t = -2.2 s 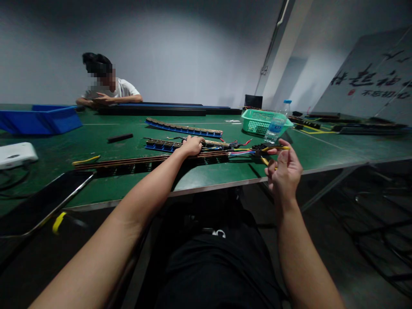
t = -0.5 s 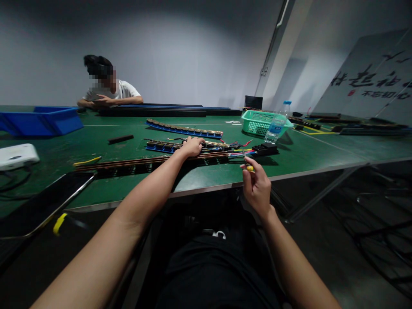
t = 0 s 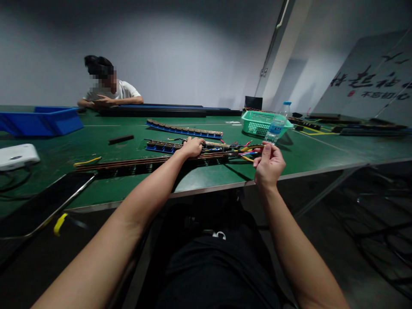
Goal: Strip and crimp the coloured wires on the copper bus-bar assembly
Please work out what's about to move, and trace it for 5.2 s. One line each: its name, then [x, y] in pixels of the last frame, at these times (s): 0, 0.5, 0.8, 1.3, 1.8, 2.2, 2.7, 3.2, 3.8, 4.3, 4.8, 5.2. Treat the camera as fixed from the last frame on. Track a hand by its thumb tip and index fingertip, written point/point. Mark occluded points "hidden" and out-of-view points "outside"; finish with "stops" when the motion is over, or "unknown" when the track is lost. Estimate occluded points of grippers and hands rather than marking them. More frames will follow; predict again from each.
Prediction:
yellow-handled pliers: [250, 152] [256, 148] [251, 145] [251, 148] [236, 144] [225, 150] [215, 160] [225, 139] [226, 145] [220, 153] [264, 153] [263, 158]
right hand: [269, 142]/[263, 144] [271, 138]/[268, 138] [246, 143]/[249, 141] [251, 144]/[256, 141] [240, 142]/[249, 136] [222, 150]/[228, 145] [209, 161]/[212, 160] [225, 137]/[232, 133] [219, 141]/[222, 142] [212, 155]/[215, 152] [271, 151]/[275, 145] [256, 159]/[265, 151]

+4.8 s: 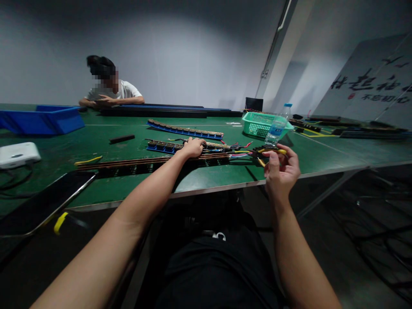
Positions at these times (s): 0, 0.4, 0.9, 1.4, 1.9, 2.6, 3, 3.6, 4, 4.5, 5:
yellow-handled pliers: [265, 154] [264, 159] [245, 162] [248, 161] [259, 161] [233, 160] [225, 156] [227, 159] [229, 148] [230, 147] [216, 162]
right hand: [272, 152]/[276, 146] [257, 160]/[266, 152] [241, 171]/[235, 164] [240, 163]/[244, 158] [268, 143]/[258, 153] [231, 157]/[226, 155] [232, 143]/[223, 145] [217, 155]/[214, 156] [228, 135]/[224, 140] [234, 128]/[228, 138] [208, 161]/[207, 163]

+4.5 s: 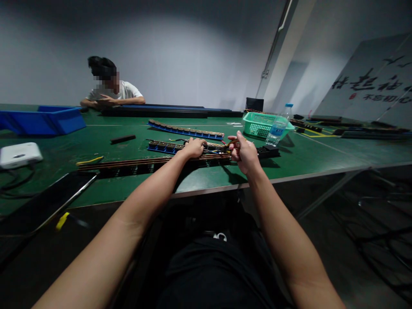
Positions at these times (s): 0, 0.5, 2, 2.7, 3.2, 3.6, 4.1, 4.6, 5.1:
yellow-handled pliers: [232, 148] [217, 162] [253, 152] [268, 159] [247, 162] [247, 165] [262, 162] [262, 167] [243, 168]
right hand: [236, 128]/[229, 139] [209, 162]/[208, 163] [257, 143]/[250, 143] [284, 155]/[273, 149] [238, 167]/[237, 162] [237, 172]/[239, 167] [266, 150]/[262, 158] [259, 165]/[260, 158] [244, 180]/[246, 168]

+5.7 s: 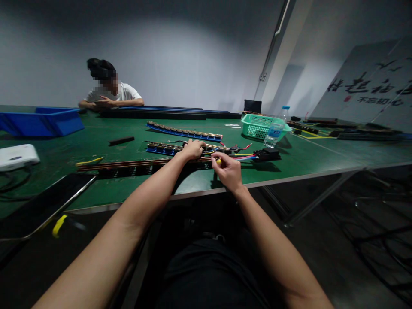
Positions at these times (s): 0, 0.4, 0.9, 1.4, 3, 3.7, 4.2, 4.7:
yellow-handled pliers: [218, 160] [231, 155] [228, 147] [224, 148] [251, 150] [267, 164] [263, 163] [249, 163]
right hand: [211, 160]/[209, 158] [228, 153]/[225, 150] [233, 135]/[227, 138] [219, 143]/[217, 146] [254, 144]/[248, 141] [281, 160]/[277, 155] [259, 162]/[260, 156] [246, 167]/[243, 159]

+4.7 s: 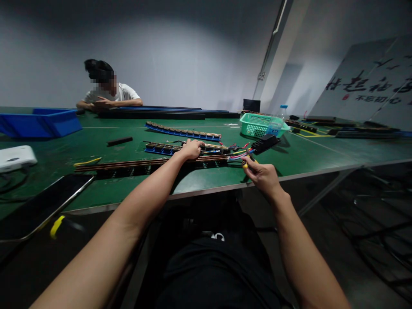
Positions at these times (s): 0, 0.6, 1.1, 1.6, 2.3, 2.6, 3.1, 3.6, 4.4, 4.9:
yellow-handled pliers: [247, 162] [248, 166] [261, 164] [252, 169] [236, 163] [226, 155] [216, 161] [222, 144] [208, 162] [249, 148]
right hand: [243, 166]/[240, 158] [244, 171]/[241, 160] [262, 151]/[259, 155] [242, 168]/[247, 162] [246, 167]/[240, 160] [228, 145]/[223, 147] [207, 159]/[209, 159] [220, 131]/[219, 140] [200, 160]/[202, 162] [256, 141]/[249, 141]

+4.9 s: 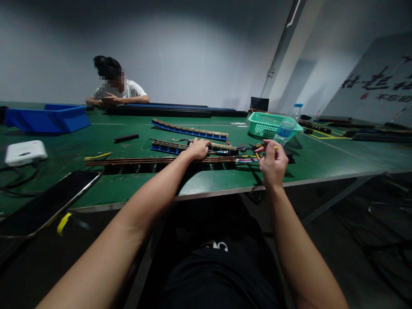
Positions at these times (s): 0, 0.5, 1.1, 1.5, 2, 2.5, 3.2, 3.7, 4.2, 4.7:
yellow-handled pliers: [263, 150] [266, 155] [269, 161] [281, 171] [265, 167] [255, 170] [261, 171] [268, 177] [236, 157] [221, 167]

